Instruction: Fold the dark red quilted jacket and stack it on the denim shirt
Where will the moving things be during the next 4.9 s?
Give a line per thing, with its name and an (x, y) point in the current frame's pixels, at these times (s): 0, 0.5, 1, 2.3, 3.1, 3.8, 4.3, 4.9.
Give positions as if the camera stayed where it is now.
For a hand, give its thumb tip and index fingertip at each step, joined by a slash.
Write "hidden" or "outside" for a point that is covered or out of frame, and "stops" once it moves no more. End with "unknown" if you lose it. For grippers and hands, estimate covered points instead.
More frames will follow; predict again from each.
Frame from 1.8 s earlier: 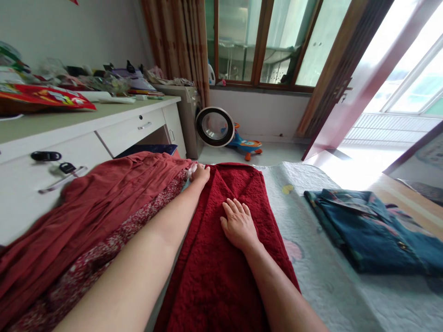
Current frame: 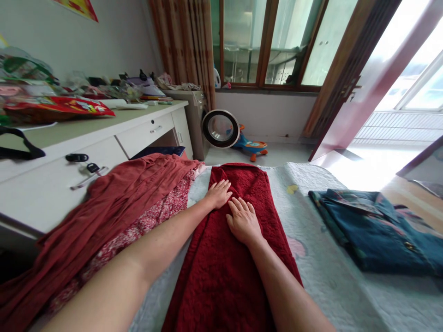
dark red quilted jacket: (230, 254) (238, 267) stops
left hand: (231, 191)/(231, 182) (232, 185)/(226, 175) (227, 188)/(220, 178) (222, 192)/(217, 184) (223, 256)/(218, 237) (243, 301)/(230, 252) (241, 297)/(230, 252) (226, 302)/(235, 273)
right hand: (227, 215)/(228, 202) (227, 215)/(228, 201) (227, 215)/(228, 202) (227, 215)/(228, 202) (226, 215)/(227, 204) (228, 211)/(229, 200) (244, 252)/(242, 231) (242, 289)/(239, 256)

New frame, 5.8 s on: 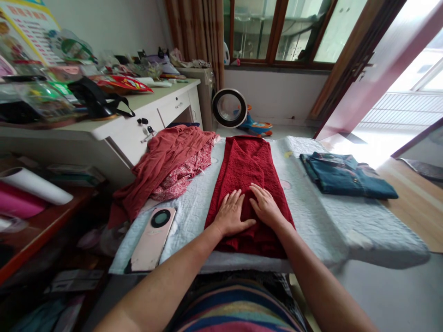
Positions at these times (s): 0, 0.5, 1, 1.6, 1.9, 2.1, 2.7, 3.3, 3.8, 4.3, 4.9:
left hand: (253, 219)/(245, 196) (244, 210)/(247, 200) (245, 211)/(248, 203) (254, 232)/(252, 207) (253, 232)/(253, 207) (252, 232)/(253, 208) (256, 198)/(252, 191) unknown
right hand: (252, 199)/(249, 187) (250, 211)/(249, 196) (251, 221)/(253, 203) (259, 214)/(255, 203) (253, 202)/(249, 189) (251, 201)/(250, 186) (253, 180)/(253, 171) (247, 176)/(250, 167) (244, 169)/(246, 160) (241, 168)/(246, 159) (257, 168)/(261, 161)

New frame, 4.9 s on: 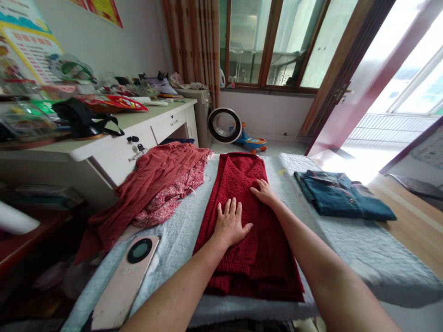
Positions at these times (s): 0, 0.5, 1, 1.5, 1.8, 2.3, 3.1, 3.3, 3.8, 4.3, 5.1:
left hand: (252, 224)/(241, 203) (252, 224)/(241, 203) (243, 217)/(238, 202) (233, 206)/(227, 195) (230, 209)/(227, 198) (234, 230)/(231, 212) (228, 228)/(226, 213) (236, 245)/(240, 228) (241, 253)/(240, 230) unknown
right hand: (252, 187)/(256, 180) (250, 205)/(249, 197) (254, 214)/(247, 203) (253, 214)/(246, 203) (252, 214)/(246, 203) (251, 217)/(247, 204) (237, 245)/(238, 223) (239, 245)/(239, 223) (242, 249)/(243, 225) (261, 254)/(254, 234) (263, 251)/(259, 230)

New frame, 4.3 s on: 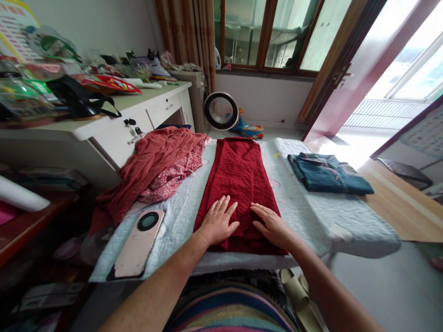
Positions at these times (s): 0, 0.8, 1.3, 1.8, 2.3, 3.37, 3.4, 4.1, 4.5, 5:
right hand: (254, 221)/(249, 206) (257, 220)/(254, 204) (247, 212)/(242, 200) (246, 213)/(242, 200) (247, 214)/(242, 200) (245, 219)/(243, 205) (246, 219)/(244, 205) (256, 224)/(252, 212) (253, 212)/(248, 202) (254, 224)/(249, 209)

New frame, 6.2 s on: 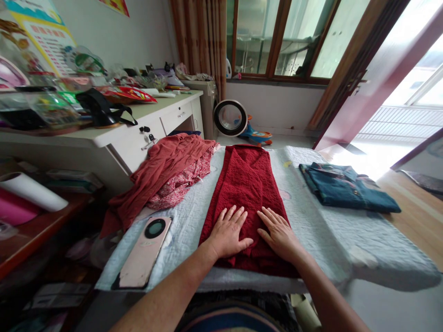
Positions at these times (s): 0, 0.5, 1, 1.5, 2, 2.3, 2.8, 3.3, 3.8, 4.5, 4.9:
left hand: (253, 242)/(249, 213) (253, 241)/(248, 213) (253, 241)/(249, 214) (253, 206)/(249, 187) (256, 209)/(248, 192) stops
right hand: (259, 228)/(257, 212) (249, 204)/(246, 192) (249, 196)/(249, 185) (254, 194)/(250, 185) (251, 191)/(253, 182) (250, 187)/(255, 178) (247, 185)/(249, 175) (246, 178)/(251, 170) (250, 175)/(255, 170) (254, 178)/(259, 171) (255, 180)/(259, 176)

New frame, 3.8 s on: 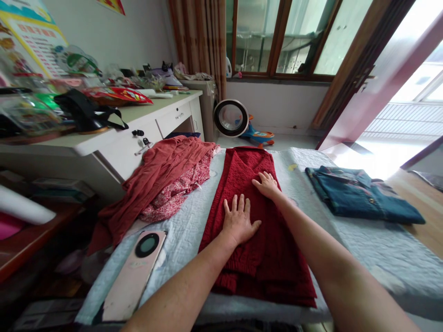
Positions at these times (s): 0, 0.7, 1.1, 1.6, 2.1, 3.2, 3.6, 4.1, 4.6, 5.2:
right hand: (252, 181)/(257, 175) (257, 184)/(262, 176) (258, 187)/(262, 181) (258, 188)/(264, 180) (266, 184)/(268, 178) (254, 194)/(252, 186) stops

